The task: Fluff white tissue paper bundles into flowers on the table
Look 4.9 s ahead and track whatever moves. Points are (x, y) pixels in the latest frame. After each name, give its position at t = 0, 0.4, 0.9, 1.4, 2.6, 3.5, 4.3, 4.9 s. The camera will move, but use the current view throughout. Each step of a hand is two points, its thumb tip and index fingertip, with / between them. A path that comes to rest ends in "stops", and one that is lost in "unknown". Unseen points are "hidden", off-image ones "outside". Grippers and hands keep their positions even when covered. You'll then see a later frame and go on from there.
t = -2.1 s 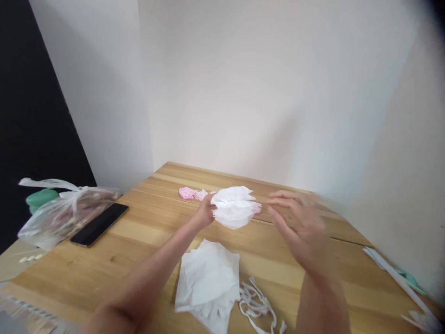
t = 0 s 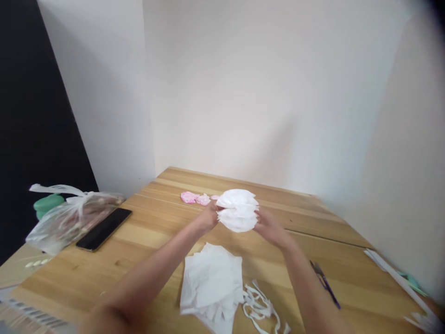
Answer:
white tissue paper flower: (237, 210) (236, 235) (237, 236) (238, 239) (234, 241) (234, 231) (239, 235) (243, 225)
left hand: (238, 217)/(241, 208) (235, 240)/(241, 229) (236, 245)/(235, 244) (236, 245)/(235, 237) (233, 244)/(237, 247) (231, 233)/(230, 230) (234, 238)/(232, 244) (233, 224)/(239, 228)
right hand: (242, 216)/(236, 207) (232, 238)/(227, 239) (233, 239)/(232, 241) (232, 243)/(231, 239) (241, 247)/(239, 246) (238, 247)/(248, 224) (244, 247)/(241, 242) (246, 230)/(245, 234)

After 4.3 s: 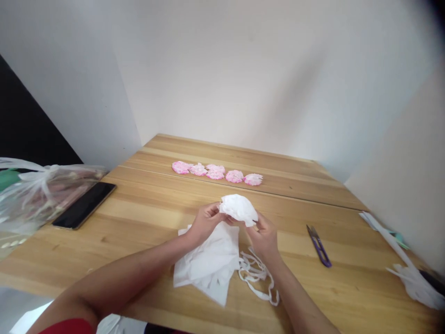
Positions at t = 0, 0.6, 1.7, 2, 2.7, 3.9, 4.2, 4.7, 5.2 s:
white tissue paper flower: (238, 209) (244, 199) (246, 174) (246, 173) (256, 167) (246, 160) (249, 164) (251, 163) (251, 168)
left hand: (232, 214)/(229, 219) (231, 199)/(239, 203) (243, 176)/(247, 178) (240, 173)/(247, 176) (238, 174)/(242, 167) (240, 162)/(236, 164) (241, 166)/(237, 167) (245, 170)/(238, 166) (240, 171)/(244, 170)
right hand: (244, 220)/(240, 215) (247, 204)/(245, 208) (258, 175)/(253, 178) (255, 175)/(250, 177) (270, 173)/(264, 163) (270, 172)/(266, 158) (256, 174)/(253, 171) (261, 172)/(259, 178) (257, 173)/(255, 179)

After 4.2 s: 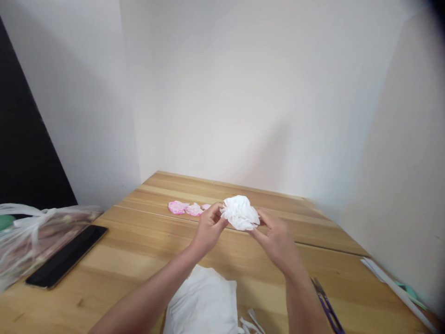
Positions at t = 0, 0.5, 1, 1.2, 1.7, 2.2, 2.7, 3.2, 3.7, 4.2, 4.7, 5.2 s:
white tissue paper flower: (240, 212) (241, 213) (242, 217) (240, 211) (247, 203) (237, 209) (238, 223) (241, 219) (239, 220) (239, 220) (239, 217) (230, 203)
left hand: (233, 215)/(229, 215) (235, 219)/(230, 215) (232, 219)/(235, 218) (234, 218)/(231, 213) (230, 207)/(229, 204) (238, 216)/(235, 212) (232, 223)/(238, 216) (234, 222)/(237, 214) (230, 224)/(236, 216) (229, 224)/(237, 218) (227, 223)/(231, 220) (228, 212)/(228, 205)
right hand: (246, 223)/(244, 219) (250, 221)/(249, 227) (247, 221)/(246, 228) (247, 220)/(244, 223) (251, 211)/(247, 208) (246, 218)/(243, 213) (249, 224)/(243, 221) (253, 225)/(247, 220) (246, 224)/(241, 216) (247, 224)/(241, 216) (246, 224)/(240, 216) (243, 219)/(243, 209)

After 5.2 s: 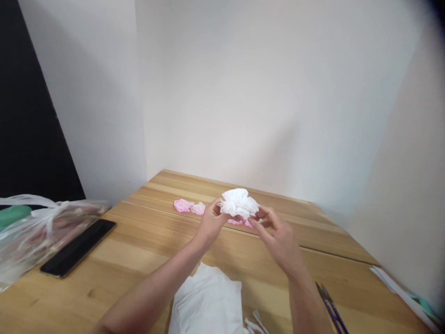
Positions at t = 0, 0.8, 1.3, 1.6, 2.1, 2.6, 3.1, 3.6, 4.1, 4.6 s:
white tissue paper flower: (238, 203) (248, 220) (246, 217) stops
left hand: (236, 212)/(236, 205) (239, 222)/(245, 215) (243, 219)/(242, 215) (242, 217)/(238, 213) (239, 222)/(244, 215) (239, 217)/(241, 212) (237, 220)/(241, 214) (238, 219)/(243, 214) (236, 218)/(243, 213) (230, 218)/(240, 213)
right hand: (252, 219)/(251, 210) (254, 224)/(247, 218) (257, 225)/(251, 217) (260, 223)/(254, 207) (252, 221)/(249, 221) (256, 221)/(253, 220) (255, 223)/(250, 216) (254, 222)/(249, 217) (252, 222)/(248, 217) (257, 220)/(251, 214)

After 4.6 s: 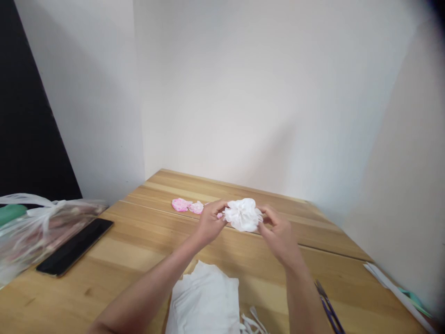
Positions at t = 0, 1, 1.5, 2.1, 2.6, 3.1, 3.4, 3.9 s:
white tissue paper flower: (243, 214) (242, 219) (238, 212) (238, 213) (244, 206) (245, 205) (245, 190) (242, 190)
left hand: (228, 216)/(238, 211) (232, 219)/(237, 214) (240, 219)/(238, 210) (239, 216)/(238, 204) (239, 213)/(236, 210) (232, 207)/(239, 206) (231, 179)/(238, 181) (244, 196)/(242, 192)
right hand: (254, 218)/(249, 212) (260, 211)/(251, 204) (251, 217)/(243, 212) (249, 217)/(247, 220) (254, 212)/(251, 214) (256, 211)/(252, 216) (257, 197)/(253, 196) (254, 199)/(249, 197)

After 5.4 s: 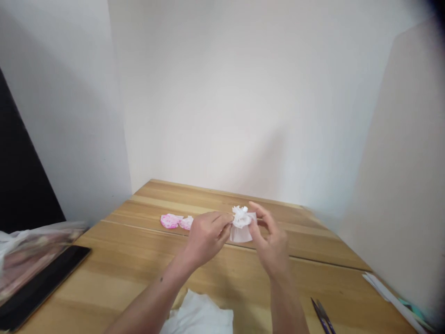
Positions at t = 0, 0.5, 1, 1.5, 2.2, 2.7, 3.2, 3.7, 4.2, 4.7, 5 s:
white tissue paper flower: (241, 223) (230, 213) (238, 215) (241, 216) (237, 216) (233, 221) (239, 217) (240, 217) (238, 219) (234, 214) (237, 214)
left hand: (226, 223)/(233, 223) (220, 210)/(222, 213) (221, 211)/(228, 209) (220, 207)/(226, 210) (221, 216)/(225, 214) (224, 224)/(234, 222) (228, 220)/(229, 216) (216, 205)/(218, 214) (229, 214)/(224, 218) (229, 215)/(225, 217) (231, 220)/(230, 216)
right hand: (251, 219)/(251, 204) (244, 219)/(239, 212) (248, 222)/(244, 224) (252, 222)/(248, 220) (246, 222)/(237, 217) (241, 225)/(233, 219) (250, 224)/(244, 220) (251, 224)/(245, 216) (250, 223)/(242, 216) (245, 222)/(243, 203) (236, 224)/(241, 202)

